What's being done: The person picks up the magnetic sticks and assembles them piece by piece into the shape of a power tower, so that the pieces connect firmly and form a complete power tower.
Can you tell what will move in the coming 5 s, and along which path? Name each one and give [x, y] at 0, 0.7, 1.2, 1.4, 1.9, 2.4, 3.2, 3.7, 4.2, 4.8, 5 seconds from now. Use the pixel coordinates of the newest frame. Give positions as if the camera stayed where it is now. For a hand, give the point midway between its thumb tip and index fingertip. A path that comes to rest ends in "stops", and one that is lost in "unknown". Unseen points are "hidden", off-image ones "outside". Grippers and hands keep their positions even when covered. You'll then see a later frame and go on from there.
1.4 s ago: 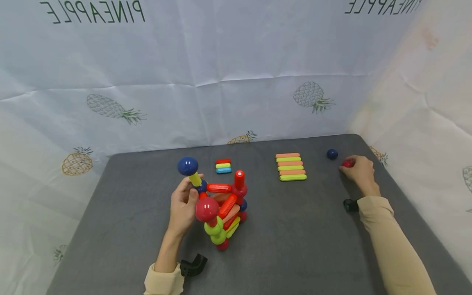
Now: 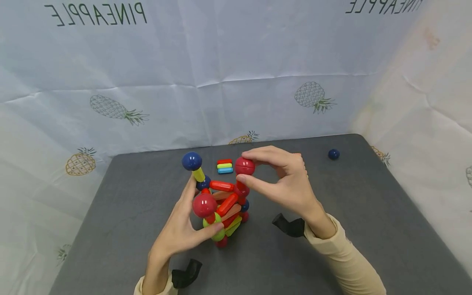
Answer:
red magnetic ball: [245, 166] [244, 176] stops
long lime magnetic stick: [300, 176] [300, 176] [300, 176] [300, 176] [300, 176] [290, 178] [283, 152] [210, 185] [220, 198] stops
left hand: [210, 197] [204, 196] [205, 196] [208, 200] [213, 200] [213, 200] [215, 198] [215, 200] [190, 208] [191, 208] [198, 212]
right hand: [243, 171] [241, 183] [243, 182] [252, 182] [276, 160] [291, 183] [283, 158] [215, 192] [216, 205] [214, 205] [217, 198]

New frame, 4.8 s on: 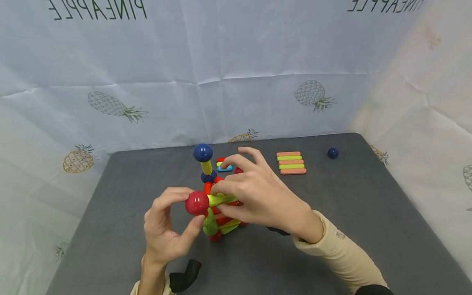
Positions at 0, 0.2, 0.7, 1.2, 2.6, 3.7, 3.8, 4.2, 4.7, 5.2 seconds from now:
multicolored magnetic tower: [218, 207] [218, 206] [222, 205] [225, 204] [227, 203] [229, 199] [229, 199] [229, 198] [229, 204] [226, 202]
red magnetic ball: [244, 175] [244, 175] [245, 174] [244, 189] [196, 197] [196, 184] [196, 184] stops
long lime magnetic stick: [223, 199] [224, 197] [224, 198] [219, 197] [210, 182] [216, 174] [216, 174] [216, 175] [216, 176] [217, 172]
long orange magnetic stick: [294, 171] [294, 171] [294, 171] [294, 171] [293, 171] [287, 166] [285, 162] [280, 151] [229, 183] [223, 199]
left hand: [192, 207] [200, 211] [209, 221] [199, 206] [204, 209] [214, 208] [215, 207] [204, 192] [201, 196] [203, 196]
right hand: [216, 203] [218, 197] [246, 202] [242, 211] [285, 183] [284, 170] [281, 163] [278, 147] [225, 188] [214, 206]

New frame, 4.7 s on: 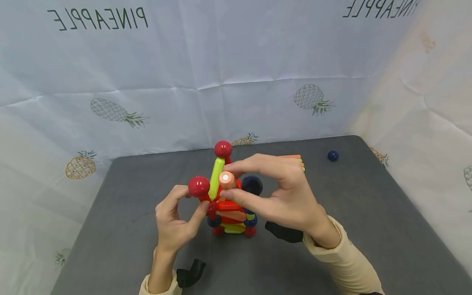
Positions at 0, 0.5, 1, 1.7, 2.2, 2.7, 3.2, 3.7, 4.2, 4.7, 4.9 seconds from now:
multicolored magnetic tower: [229, 205] [226, 203] [221, 202] [230, 202] [230, 202] [232, 202] [238, 204] [239, 199] [238, 198] [243, 201] [245, 202]
red magnetic ball: [198, 187] [200, 185] [200, 185] [201, 187] [200, 187] [202, 181] [211, 168] [212, 159] [213, 158] [240, 153] [248, 153]
long lime magnetic stick: [216, 177] [217, 173] [217, 172] [217, 173] [217, 172] [227, 174] [237, 174] [238, 170] [238, 170] [255, 178] [253, 178]
long orange magnetic stick: [228, 181] [223, 199] [223, 197] [228, 196] [228, 197] [226, 199] [222, 189] [220, 179] [220, 178] [233, 180] [237, 180]
long lime magnetic stick: [303, 169] [303, 169] [303, 169] [303, 169] [303, 169] [288, 168] [288, 176] hidden [295, 161] [268, 188] [259, 183]
left hand: [201, 198] [203, 197] [202, 195] [206, 196] [221, 206] [221, 205] [218, 187] [212, 189] [227, 197] [228, 193] [229, 194]
right hand: [224, 186] [214, 206] [217, 203] [246, 170] [288, 165] [291, 175] [288, 180] [299, 147] [295, 168] [269, 198] [260, 194]

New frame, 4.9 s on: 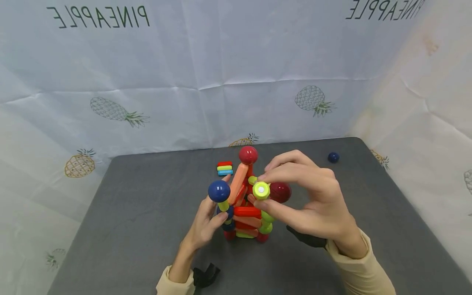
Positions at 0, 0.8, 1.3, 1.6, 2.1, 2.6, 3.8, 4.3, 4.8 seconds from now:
multicolored magnetic tower: [245, 204] [244, 207] [242, 206] [241, 205] [244, 209] [246, 209] [230, 201] [197, 199] [192, 198]
red magnetic ball: [249, 155] [246, 155] [245, 154] [245, 152] [247, 154] [249, 155] [223, 149] [186, 149] [180, 150]
long lime magnetic stick: [253, 180] [253, 180] [252, 177] [252, 176] [256, 179] [261, 180] [237, 174] [198, 173] [194, 174]
long orange magnetic stick: [237, 183] [238, 183] [238, 179] [238, 177] [240, 177] [242, 177] [217, 172] [180, 172] [176, 174]
long lime magnetic stick: [261, 191] [253, 202] [252, 201] [253, 198] [254, 200] [252, 201] [228, 194] [188, 193] [184, 195]
left hand: [229, 195] [243, 205] [242, 206] [242, 205] [217, 203] [223, 199] [213, 209] [175, 208] [170, 209]
right hand: [261, 199] [252, 201] [246, 203] [245, 199] [246, 201] [246, 206] [251, 206] [228, 196] [226, 176]

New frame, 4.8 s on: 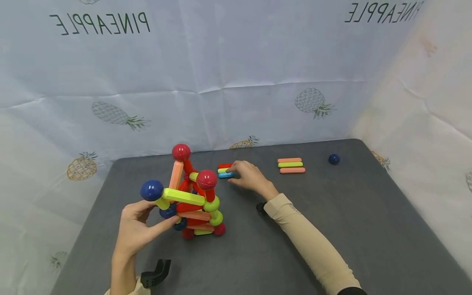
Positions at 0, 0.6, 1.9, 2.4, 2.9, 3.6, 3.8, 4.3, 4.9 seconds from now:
short blue magnetic stick: [225, 175] [225, 178] [209, 151] [197, 154] [192, 162] [194, 161] [195, 161] stops
left hand: [170, 212] [172, 215] [170, 214] [170, 214] [149, 196] [174, 154] [175, 155] [177, 154] [143, 182]
right hand: [226, 178] [228, 186] [205, 149] [191, 151] [188, 157] [194, 158] [196, 158] [198, 164] [222, 169]

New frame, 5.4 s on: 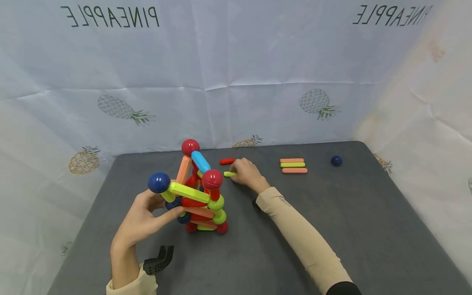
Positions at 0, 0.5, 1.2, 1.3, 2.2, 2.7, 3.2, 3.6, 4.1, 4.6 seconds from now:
multicolored magnetic tower: [195, 198] [205, 196] [205, 198] [205, 199] [204, 200] [204, 200] [205, 197] [204, 196] [202, 193] [209, 190]
red magnetic ball: [190, 147] [198, 146] [200, 145] [200, 145] [200, 145] [200, 145] [200, 145] [200, 146] [203, 144] [219, 143]
long lime magnetic stick: [200, 174] [209, 171] hidden hidden hidden hidden hidden hidden hidden hidden
long orange magnetic stick: [183, 170] [192, 168] [195, 164] [195, 164] [195, 164] [195, 164] [195, 164] [195, 164] [195, 162] [206, 158]
long lime magnetic stick: [190, 193] [200, 190] [198, 191] [198, 191] [198, 191] [198, 191] [198, 191] [200, 191] [201, 188] [203, 183]
short blue magnetic stick: [201, 161] [210, 159] [210, 160] [210, 160] [210, 160] [210, 160] [210, 160] [211, 160] [213, 159] [221, 159]
short lime magnetic stick: [230, 174] [238, 174] [203, 158] [195, 170] [198, 178] [197, 178] [197, 177] [197, 178] [193, 177] [196, 170]
short red magnetic stick: [227, 161] [227, 161] [227, 161] [227, 161] [227, 161] [227, 161] [227, 161] [227, 161] [228, 162] [244, 171]
left hand: [178, 202] [190, 201] [169, 184] [172, 182] [172, 181] [174, 180] [183, 196] [187, 204] [187, 199] [194, 183]
right hand: [231, 177] [234, 175] [202, 163] [194, 174] [196, 184] [194, 186] [225, 141] [227, 154] [230, 162] [247, 173]

